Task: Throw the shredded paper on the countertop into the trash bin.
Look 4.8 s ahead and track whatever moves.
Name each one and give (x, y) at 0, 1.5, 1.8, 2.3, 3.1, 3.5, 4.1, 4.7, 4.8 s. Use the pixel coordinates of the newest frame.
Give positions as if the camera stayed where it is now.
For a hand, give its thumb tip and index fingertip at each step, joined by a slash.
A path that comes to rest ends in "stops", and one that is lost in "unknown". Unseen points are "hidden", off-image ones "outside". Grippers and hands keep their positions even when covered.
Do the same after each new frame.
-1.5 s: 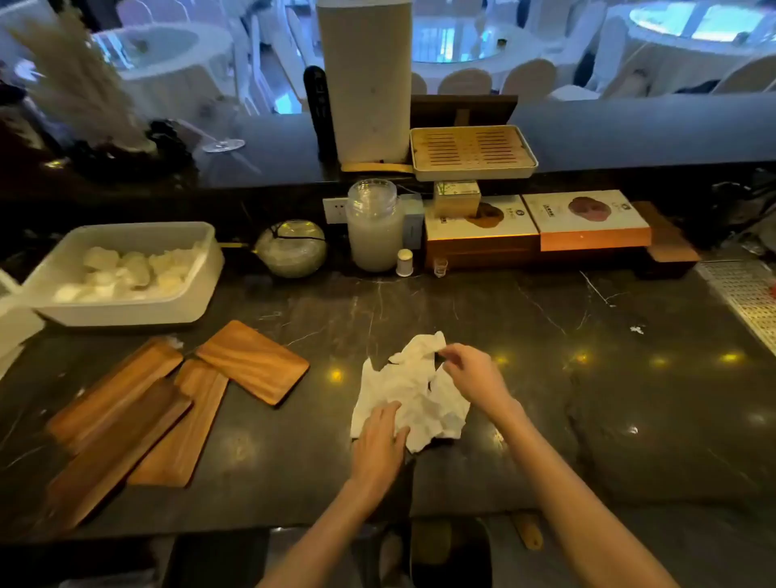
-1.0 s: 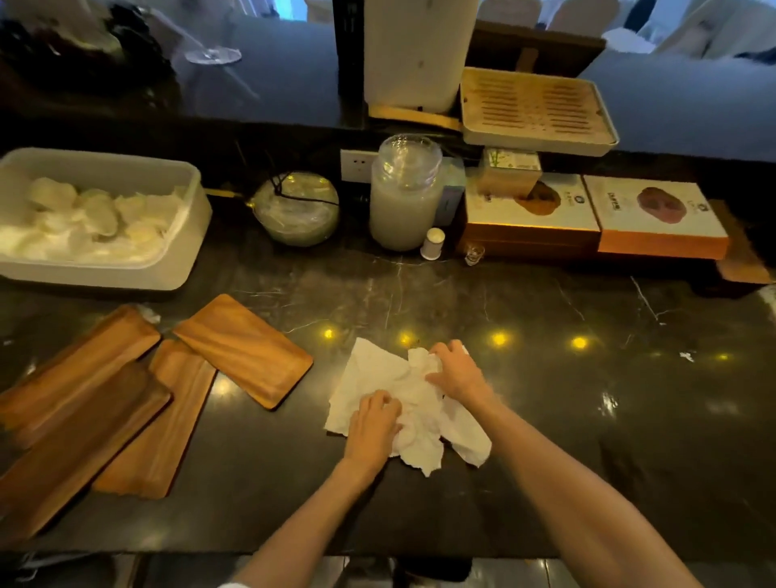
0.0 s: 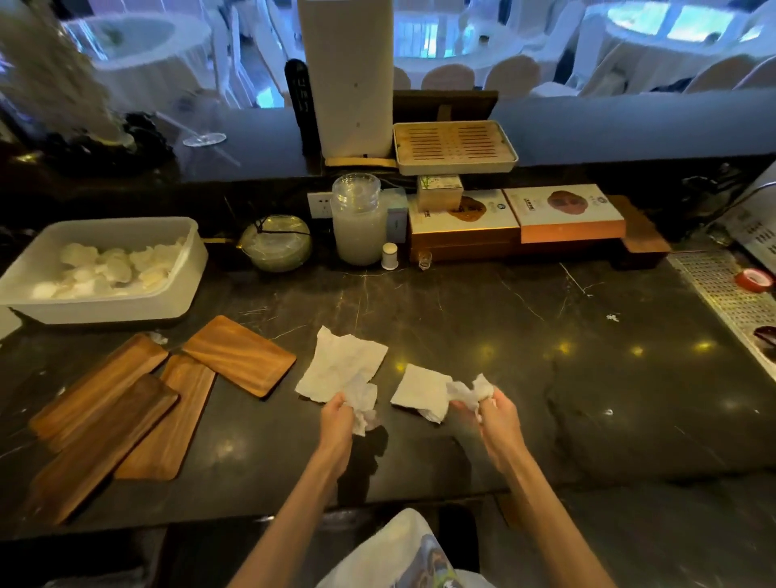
crumpled white paper scrap: (361, 405) (412, 553) (426, 538) (419, 542) stops
twisted white paper scrap: (473, 392) (460, 552) (448, 553) stops
left hand: (356, 409)/(364, 404) (420, 553)/(425, 552) (429, 554)/(432, 530) (414, 561)/(402, 544) outside outside (335, 422)/(334, 422) (343, 391)/(351, 358) (340, 386)/(346, 364)
right hand: (468, 386)/(462, 384) (459, 561)/(454, 551) (451, 564)/(450, 532) (462, 559)/(471, 545) outside outside (422, 413)/(425, 396) (417, 409)/(415, 386) (416, 407)/(412, 386)

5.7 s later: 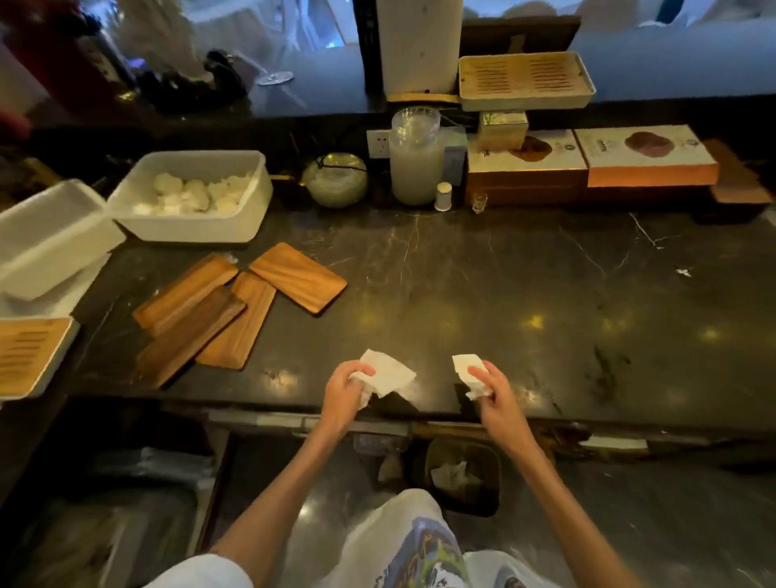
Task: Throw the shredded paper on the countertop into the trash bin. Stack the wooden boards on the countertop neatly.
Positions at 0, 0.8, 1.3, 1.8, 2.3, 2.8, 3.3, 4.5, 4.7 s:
large white paper piece: (383, 375) (460, 522) (446, 492) (451, 484) (455, 487) (455, 487) hidden hidden hidden
small white paper piece: (472, 373) (562, 532) (491, 504) (469, 491) (471, 497) (471, 497) hidden hidden hidden
left hand: (362, 384)/(374, 375) (435, 519)/(442, 508) (436, 487)/(442, 488) (445, 484)/(450, 472) (443, 488)/(445, 479) (443, 528)/(436, 512) (326, 564)/(304, 522) (236, 254)/(241, 256) (255, 248)/(257, 244)
right hand: (483, 401)/(468, 372) (561, 547)/(545, 524) (490, 505)/(485, 496) (466, 502)/(467, 480) (465, 497)/(477, 473) (477, 537)/(485, 501) (404, 551)/(402, 491) (317, 289)/(329, 294) (320, 294)/(337, 299)

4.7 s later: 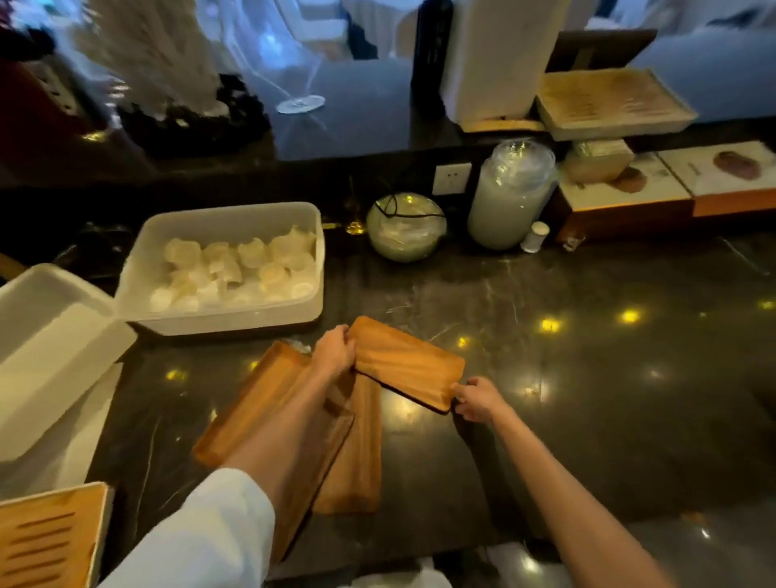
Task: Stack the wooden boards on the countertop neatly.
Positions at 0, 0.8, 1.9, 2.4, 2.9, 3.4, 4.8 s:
light wooden tray: (406, 363) (502, 392) (539, 440) (539, 440) (539, 440) (539, 440) hidden
dark wooden tray: (309, 467) (309, 467) (309, 467) (292, 472) (346, 446) (552, 389) (539, 440)
left hand: (354, 341)/(346, 331) (429, 388)/(415, 372) (311, 431)/(305, 426) (236, 531)/(224, 541) (286, 480)/(271, 466) (474, 379)/(488, 375) (466, 443)/(458, 425)
right hand: (451, 388)/(463, 387) (568, 368)/(566, 359) (462, 386)/(455, 382) (331, 412)/(333, 408) (404, 404)/(409, 410) (607, 392)/(595, 385) (596, 427)/(587, 415)

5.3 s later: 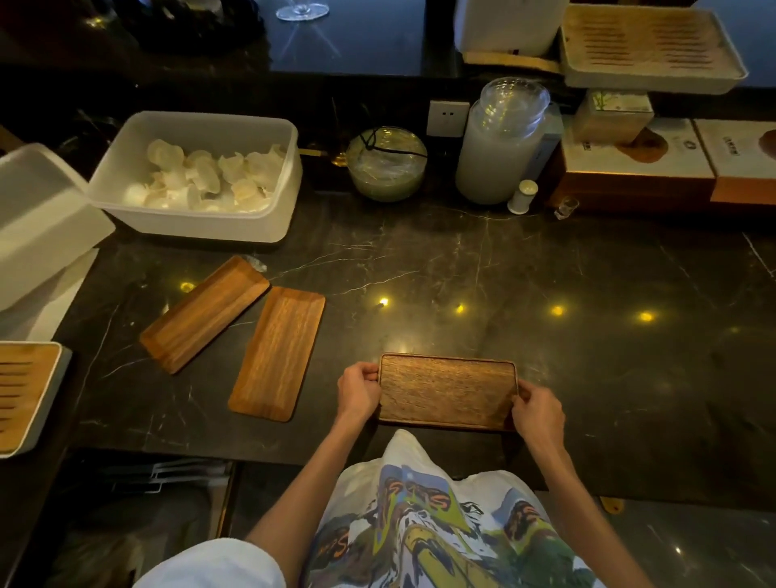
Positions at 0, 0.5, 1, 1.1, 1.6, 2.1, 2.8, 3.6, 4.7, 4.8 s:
medium brown wooden tray: (278, 353) (278, 353) (271, 353) (274, 351) (288, 363) (438, 341) (447, 388) (450, 393) stops
left hand: (377, 380)/(378, 369) (241, 382)/(242, 372) (232, 394)/(234, 399) (233, 391)/(235, 393) (235, 403)/(232, 393) (360, 327)/(352, 301) (383, 374)/(391, 365) (382, 378)/(385, 368) (146, 331)/(151, 330) (134, 337)/(135, 338)
right hand: (515, 396)/(511, 384) (355, 322)/(357, 309) (289, 316)/(295, 302) (299, 322)/(312, 295) (340, 326)/(342, 319) (511, 332)/(502, 330) (515, 387)/(519, 372) (520, 391)/(519, 377) (256, 282)/(261, 280) (239, 278)/(247, 281)

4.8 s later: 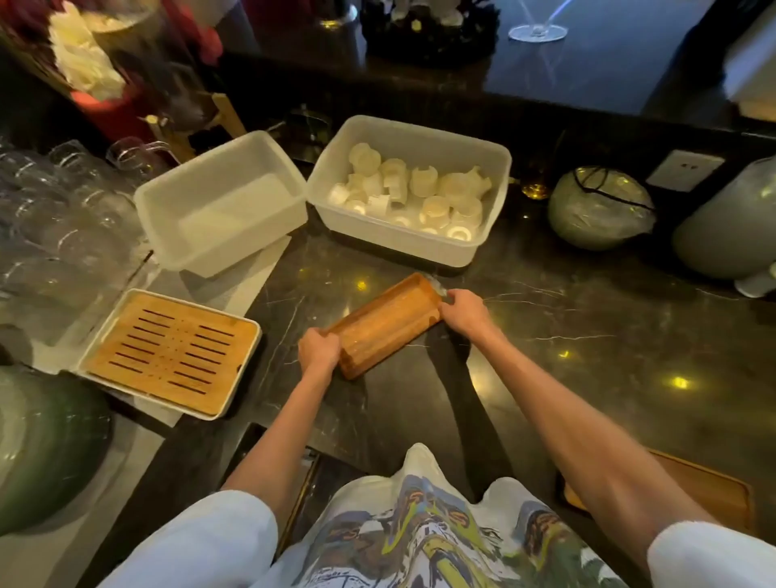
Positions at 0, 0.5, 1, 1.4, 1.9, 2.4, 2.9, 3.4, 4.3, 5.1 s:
dark wooden tray: hidden hidden hidden hidden hidden hidden hidden hidden (725, 508) (738, 517)
medium brown wooden tray: (679, 495) (679, 495) (679, 495) (679, 495) (679, 495) hidden hidden hidden (714, 494) (726, 501)
orange-brown wooden tray: (383, 324) (394, 340) (475, 359) (613, 427) (650, 475) (637, 481) (637, 484) (635, 481) (684, 470) (692, 477)
left hand: (331, 338)/(324, 336) (337, 346)/(334, 332) (395, 327)/(407, 346) (551, 413)/(536, 390) (597, 446)/(596, 431) (581, 457)/(580, 446) (576, 454)/(573, 441) (593, 467)/(568, 447) (626, 486)/(635, 450) (649, 495)/(658, 459)
right hand: (441, 305)/(442, 308) (450, 333)/(452, 332) (563, 377)/(564, 357) (737, 455)/(738, 431) (772, 519)/(770, 489) (751, 522)/(753, 493) (756, 525)/(758, 501) (723, 518)/(725, 515) (752, 538)/(775, 506) (749, 538)/(765, 500)

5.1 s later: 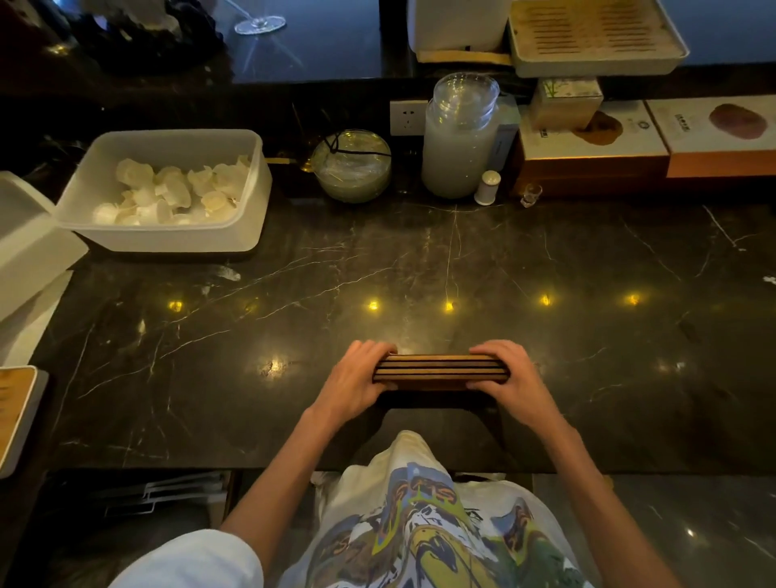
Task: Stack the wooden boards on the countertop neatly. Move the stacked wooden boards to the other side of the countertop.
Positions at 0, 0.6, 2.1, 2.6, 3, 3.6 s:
orange-brown wooden tray: (440, 358) (431, 358) outside outside outside outside
left hand: (395, 383)/(396, 352) (388, 393)/(375, 365) outside outside outside outside
right hand: (470, 386)/(469, 352) (476, 387)/(485, 353) outside outside outside outside

